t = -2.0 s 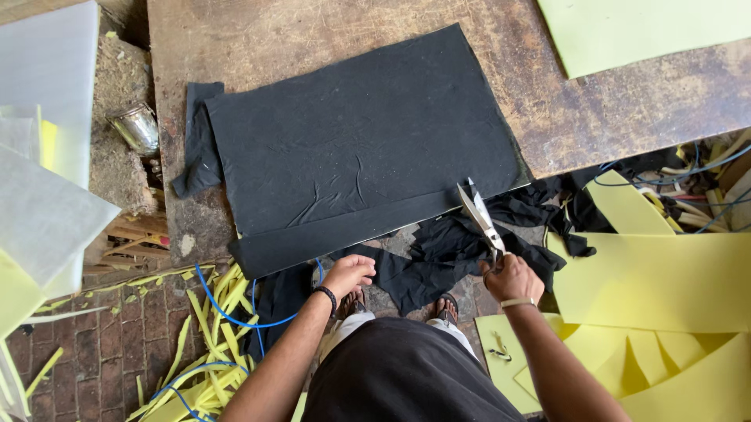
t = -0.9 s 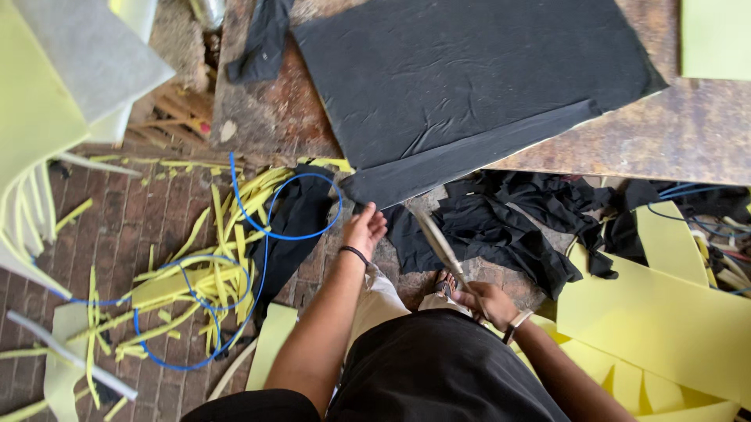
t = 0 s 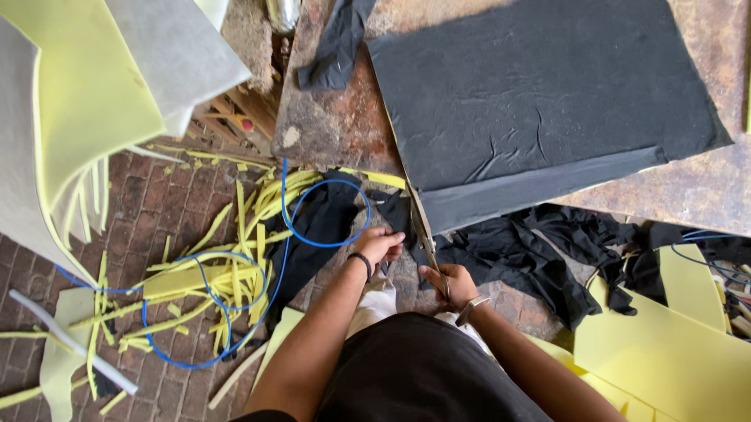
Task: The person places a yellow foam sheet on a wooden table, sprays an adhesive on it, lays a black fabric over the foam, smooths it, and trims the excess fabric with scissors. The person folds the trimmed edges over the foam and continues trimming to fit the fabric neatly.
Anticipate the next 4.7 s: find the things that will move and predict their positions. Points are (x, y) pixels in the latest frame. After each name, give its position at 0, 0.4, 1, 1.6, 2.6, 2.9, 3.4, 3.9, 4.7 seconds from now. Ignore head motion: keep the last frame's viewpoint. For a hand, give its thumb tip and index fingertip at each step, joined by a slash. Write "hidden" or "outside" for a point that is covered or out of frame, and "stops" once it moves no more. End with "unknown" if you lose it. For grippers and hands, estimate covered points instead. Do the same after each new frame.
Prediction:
black fabric-covered foam sheet: (542, 100) (542, 100) (542, 100) (560, 107) (550, 97) stops
large metal scissors: (427, 240) (379, 177) (343, 102) (343, 102) (343, 102) (339, 109) (383, 155) (437, 187) (439, 228)
left hand: (399, 235)/(397, 238) (323, 239)/(324, 239) (360, 214)/(358, 209) (491, 223)/(484, 229) (424, 195)/(426, 190) (355, 134)/(338, 114) (389, 159)/(388, 157) (448, 189)/(445, 189) (428, 199)/(422, 211)
right hand: (421, 268)/(430, 285) (362, 192)/(367, 205) (439, 229)/(436, 230) (552, 225)/(551, 222) (528, 212)/(530, 198) (475, 206)/(476, 195) (415, 194)/(413, 186) (425, 219)/(437, 211) (415, 247)/(418, 259)

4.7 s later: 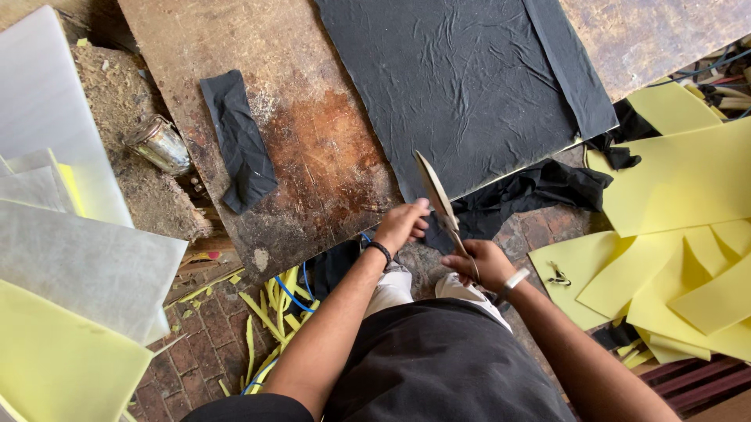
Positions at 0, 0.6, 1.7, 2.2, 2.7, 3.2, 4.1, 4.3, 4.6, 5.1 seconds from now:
large metal scissors: (449, 223) (441, 258) (435, 196) (429, 206) (425, 216) (416, 190) (400, 139) (393, 123) (390, 105) (378, 68)
thin black fabric strip: hidden hidden hidden hidden hidden (397, 183) (378, 139) (373, 138) (365, 134) (360, 123)
left hand: (425, 209)/(425, 219) (410, 215)/(411, 218) (402, 233)/(396, 219) (400, 162)/(397, 170) (393, 163)/(392, 168) (394, 169)/(393, 171) (378, 167)/(377, 169) (373, 168)/(372, 169) (366, 171)/(364, 172) (362, 176)/(361, 177)
right hand: (444, 261)/(452, 266) (438, 288)/(445, 299) (435, 219)/(445, 234) (431, 230)/(442, 247) (430, 242)/(443, 258) (417, 216)/(430, 232) (400, 164)/(413, 184) (395, 148)/(406, 168) (391, 128)/(403, 150) (382, 96)/(396, 118)

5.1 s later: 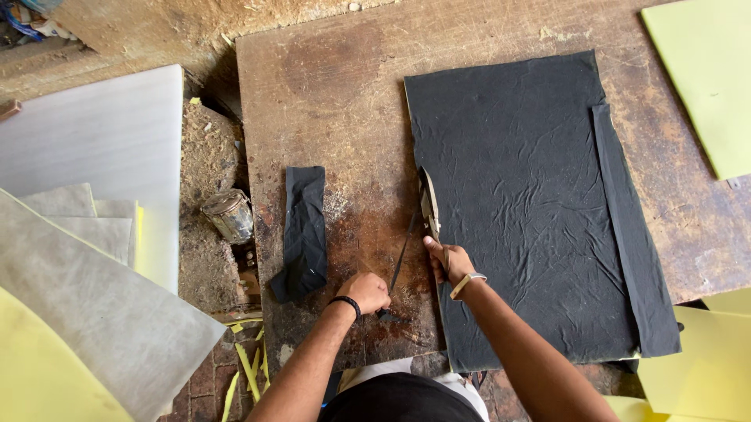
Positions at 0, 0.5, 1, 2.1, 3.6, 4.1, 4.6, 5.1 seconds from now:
large metal scissors: (432, 220) (429, 200) (426, 170) (340, 248) stops
wide black fabric scrap: (304, 234) (304, 234) (304, 234) (298, 243) outside outside outside outside
thin black fabric strip: (400, 258) (394, 243) (391, 233) (341, 299) hidden hidden hidden hidden
left hand: (386, 307)/(385, 307) (379, 309)/(376, 311) (372, 315)/(370, 316) (312, 292)/(301, 288) outside outside outside outside
right hand: (427, 240)/(434, 262) (423, 214)/(434, 235) (422, 183)/(430, 204) (379, 322)/(377, 314) outside outside outside outside

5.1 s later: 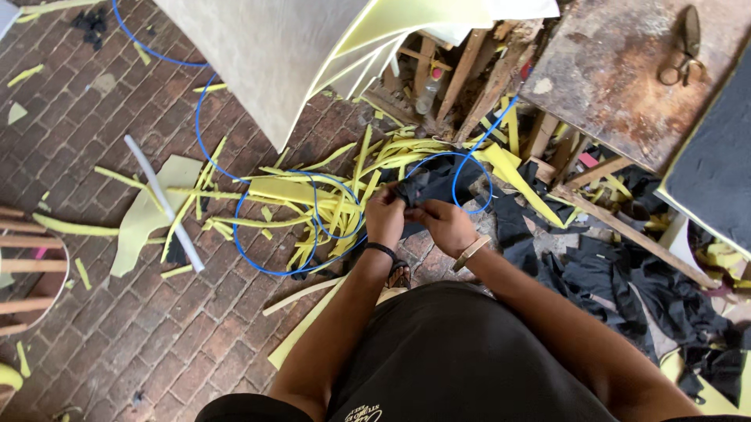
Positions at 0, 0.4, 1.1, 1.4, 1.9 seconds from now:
wide black fabric scrap: (413, 191) (428, 221) (425, 223) (370, 240) hidden
left hand: (405, 195)/(405, 187) (421, 225)/(424, 217) (418, 232)/(409, 205) (377, 238)/(376, 229) (321, 242)/(293, 230)
right hand: (421, 208)/(416, 210) (429, 209)/(428, 209) (425, 208)/(420, 217) (382, 237)/(383, 251) (427, 223)/(420, 228)

